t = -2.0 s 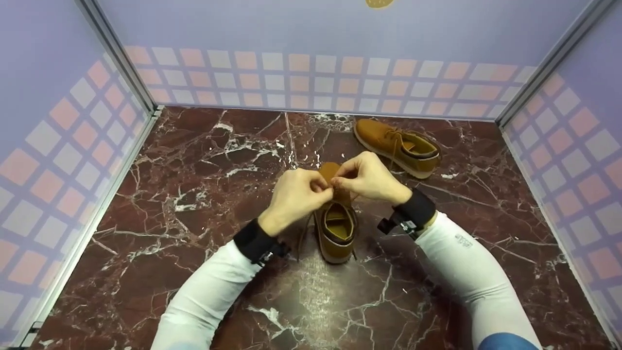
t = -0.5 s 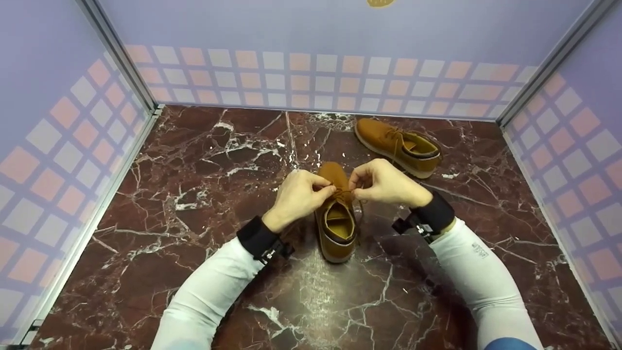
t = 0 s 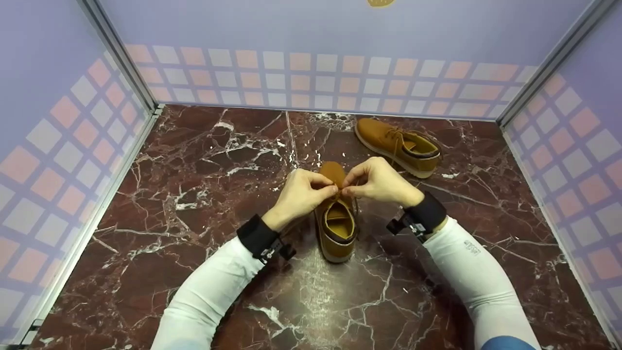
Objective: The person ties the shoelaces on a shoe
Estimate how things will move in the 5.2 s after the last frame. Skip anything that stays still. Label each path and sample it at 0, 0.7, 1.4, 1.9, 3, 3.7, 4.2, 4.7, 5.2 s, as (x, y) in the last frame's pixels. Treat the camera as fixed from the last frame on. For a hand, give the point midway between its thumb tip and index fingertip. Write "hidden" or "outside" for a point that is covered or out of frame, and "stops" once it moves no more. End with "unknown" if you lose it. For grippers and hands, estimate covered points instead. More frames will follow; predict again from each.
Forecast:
left hand: (332, 184) (332, 184) (332, 185) (332, 185) (330, 180) (317, 188) (314, 189) (311, 185) (326, 214)
right hand: (339, 188) (333, 186) (336, 188) (336, 185) (350, 177) (362, 193) (362, 196) (361, 194) (346, 211)

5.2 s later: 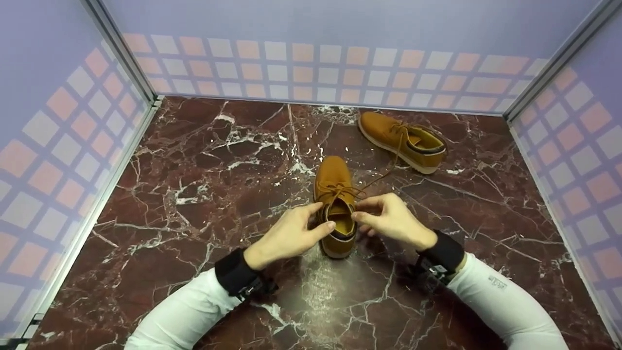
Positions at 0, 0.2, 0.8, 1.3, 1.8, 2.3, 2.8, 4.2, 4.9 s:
tan lace-up shoe: (335, 205) (333, 200) (318, 159) (305, 142) stops
tan lace-up shoe: (403, 141) (403, 141) (403, 141) (403, 141) (403, 141) (403, 141) (403, 141) (382, 147) (371, 160)
left hand: (329, 211) (330, 208) (312, 149) (297, 127) (307, 126) (368, 135) (389, 143) (375, 141) (368, 158)
right hand: (349, 207) (345, 203) (326, 159) (312, 136) (318, 140) (363, 120) (425, 125) (394, 143) (381, 160)

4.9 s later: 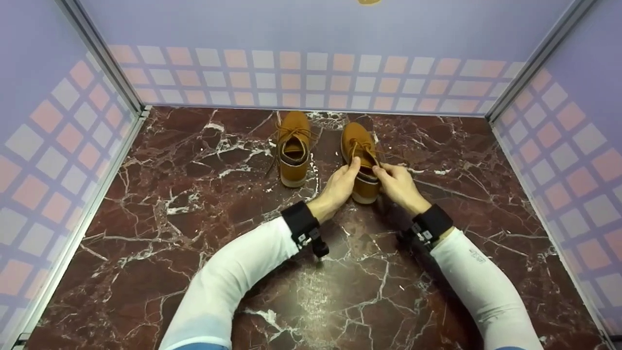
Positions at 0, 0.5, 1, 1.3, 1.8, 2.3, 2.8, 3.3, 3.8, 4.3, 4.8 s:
tan lace-up shoe: (361, 162) (352, 180) (347, 193) (346, 198) (346, 204) (347, 205) (349, 204) (348, 205) (349, 205) (350, 208) (351, 214)
left hand: (358, 161) (347, 179) (345, 197) (345, 205) (346, 210) (325, 211) (330, 197) (328, 188) (322, 165) (327, 156) (339, 164)
right hand: (370, 163) (356, 188) (352, 205) (350, 213) (352, 220) (367, 194) (359, 193) (361, 191) (369, 167) (380, 159) (379, 157)

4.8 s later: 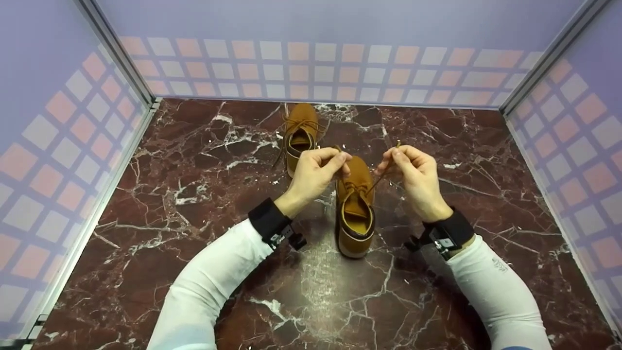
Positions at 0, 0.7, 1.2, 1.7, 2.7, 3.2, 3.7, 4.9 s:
left hand: (345, 156) (360, 159) (364, 167) (366, 167) (362, 157) (363, 158) (361, 159) (360, 170)
right hand: (386, 150) (378, 143) (364, 138) (352, 138) (378, 160) (373, 163) (369, 174) (361, 187)

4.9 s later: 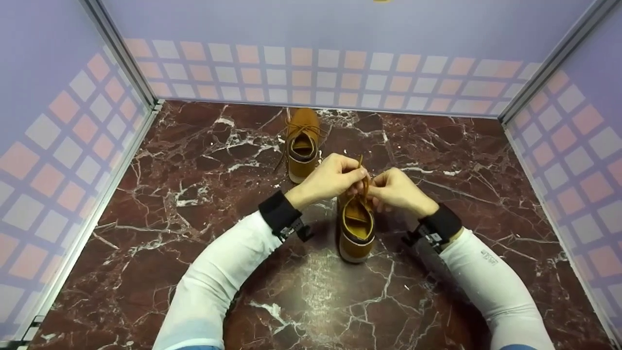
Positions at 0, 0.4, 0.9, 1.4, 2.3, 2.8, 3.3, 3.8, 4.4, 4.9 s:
left hand: (362, 175) (362, 177) (362, 163) (341, 146) (311, 159) (317, 169) (340, 194) (346, 198) (340, 196) (339, 198)
right hand: (362, 192) (366, 185) (392, 146) (403, 135) (410, 157) (395, 175) (376, 196) (373, 192) (372, 198) (378, 197)

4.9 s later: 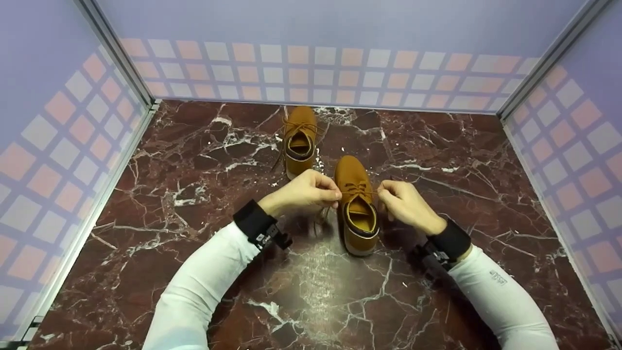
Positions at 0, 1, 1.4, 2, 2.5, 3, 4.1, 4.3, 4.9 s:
left hand: (336, 196) (352, 174) (354, 170) (353, 171) (353, 169) (355, 170) (356, 171) stops
right hand: (375, 195) (371, 200) (373, 201) (374, 201) (373, 196) (377, 189) (378, 141) (372, 119) (319, 118)

